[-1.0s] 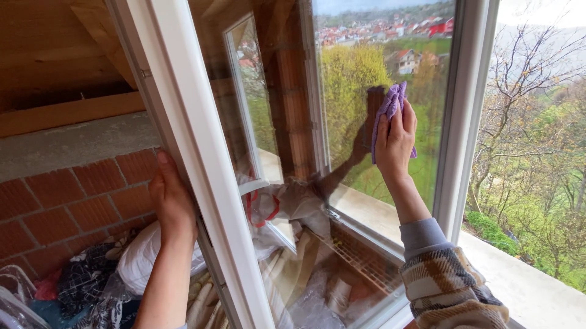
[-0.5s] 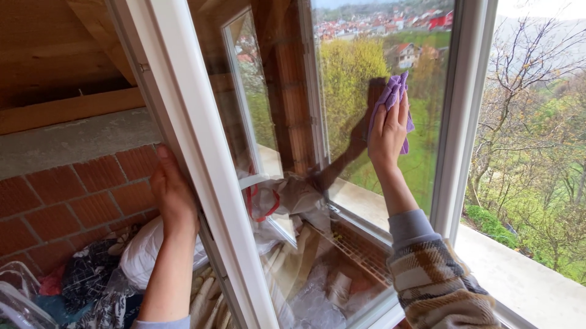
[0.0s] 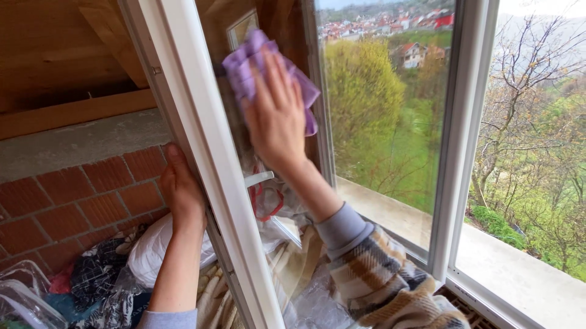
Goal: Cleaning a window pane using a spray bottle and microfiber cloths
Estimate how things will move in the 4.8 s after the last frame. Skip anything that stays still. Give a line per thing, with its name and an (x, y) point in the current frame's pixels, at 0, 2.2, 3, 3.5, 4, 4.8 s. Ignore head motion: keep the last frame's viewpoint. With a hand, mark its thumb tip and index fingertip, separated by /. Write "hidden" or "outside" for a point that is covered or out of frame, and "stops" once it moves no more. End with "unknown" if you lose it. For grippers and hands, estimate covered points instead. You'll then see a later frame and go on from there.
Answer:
purple microfiber cloth: (266, 78) (252, 8) (231, 213) outside outside (413, 322)
left hand: (171, 149)/(199, 164) (173, 138)/(196, 157) (155, 139)/(179, 156) (151, 138)/(176, 131) unknown
right hand: (253, 97)/(251, 60) outside/(212, 7) (223, 236)/(232, 208) outside/(278, 324) outside (403, 322)/(407, 305)

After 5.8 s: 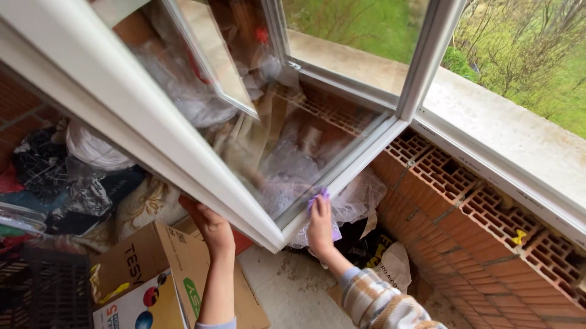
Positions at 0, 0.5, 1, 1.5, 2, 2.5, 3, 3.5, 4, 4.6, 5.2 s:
purple microfiber cloth: (322, 208) (301, 248) (413, 328) outside outside outside outside outside outside stops
left hand: (201, 204)/(191, 190) (216, 207)/(203, 198) (314, 292)/(310, 284) outside outside outside outside outside outside outside outside
right hand: (323, 221)/(314, 197) (304, 261)/(293, 253) outside/(409, 312) outside outside outside outside outside outside outside outside

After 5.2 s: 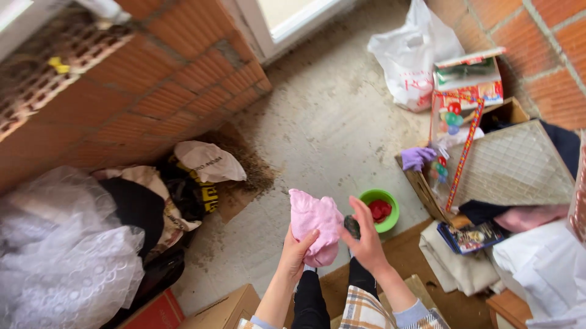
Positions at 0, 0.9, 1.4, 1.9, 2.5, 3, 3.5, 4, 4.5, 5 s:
pink microfiber cloth: (315, 226) (91, 305) (3, 326) outside outside hidden hidden outside outside (108, 303)
left hand: (316, 230)/(307, 213) (146, 265)/(159, 244) outside outside outside outside outside outside outside unknown
right hand: (336, 226)/(344, 199) (156, 181)/(147, 167) (102, 171)/(94, 147) outside outside unknown

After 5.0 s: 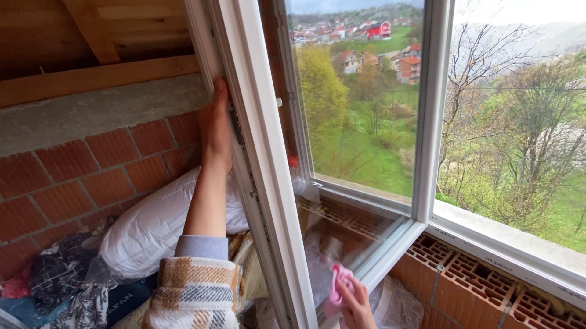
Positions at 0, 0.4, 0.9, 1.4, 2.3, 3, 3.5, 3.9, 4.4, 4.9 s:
pink microfiber cloth: (340, 287) (326, 227) (315, 165) (294, 19) (309, 181) (363, 197) (372, 221) (367, 198) (377, 151) (323, 22)
left hand: (219, 84)/(221, 80) (220, 86)/(221, 79) (226, 87)/(233, 96) (239, 96)/(228, 116) (224, 118)/(224, 123) (339, 206)/(317, 183) (362, 208)/(363, 202) (370, 193)/(360, 183) (366, 148)/(355, 137) (261, 69)/(203, 49)
right hand: (335, 306)/(336, 283) (314, 253)/(310, 234) (295, 193)/(294, 171) (265, 43)/(266, 7) (300, 198)/(297, 183) (368, 189)/(368, 167) (409, 200)/(399, 175) (387, 187)/(387, 168) (372, 152)/(404, 134) (331, 34)/outside

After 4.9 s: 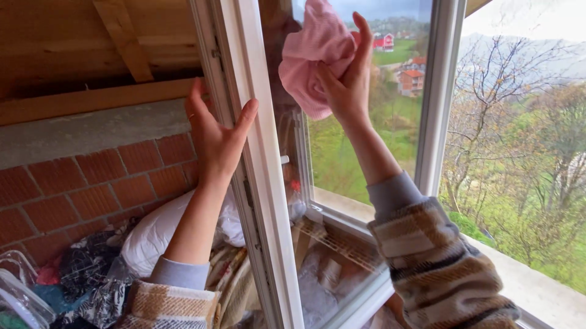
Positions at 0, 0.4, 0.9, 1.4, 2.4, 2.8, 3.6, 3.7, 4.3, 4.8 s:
pink microfiber cloth: (317, 59) (295, 40) outside outside outside outside outside outside (435, 80) (323, 53)
left hand: (250, 103)/(197, 80) (248, 100)/(221, 98) (244, 110)/(225, 113) (228, 129)/(214, 125) (212, 119)/(201, 119) (222, 117)/(208, 116) (217, 105)/(203, 107) (218, 104)/(204, 106) (229, 97)/(206, 99) (224, 100)/(202, 104)
right hand: (325, 70)/(354, 18) (273, 78)/(279, 37) outside unknown

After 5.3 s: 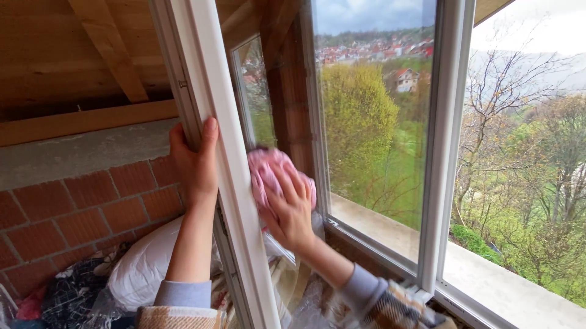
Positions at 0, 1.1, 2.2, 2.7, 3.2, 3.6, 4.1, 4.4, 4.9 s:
pink microfiber cloth: (277, 181) hidden (263, 42) outside outside outside outside outside (254, 48)
left hand: (216, 120)/(197, 123) (214, 123)/(203, 123) (219, 128)/(204, 130) (213, 143)/(205, 140) (214, 138)/(208, 137) (212, 156)/(208, 160) (208, 146)/(204, 148) (204, 140)/(196, 137) (204, 132)/(196, 132)

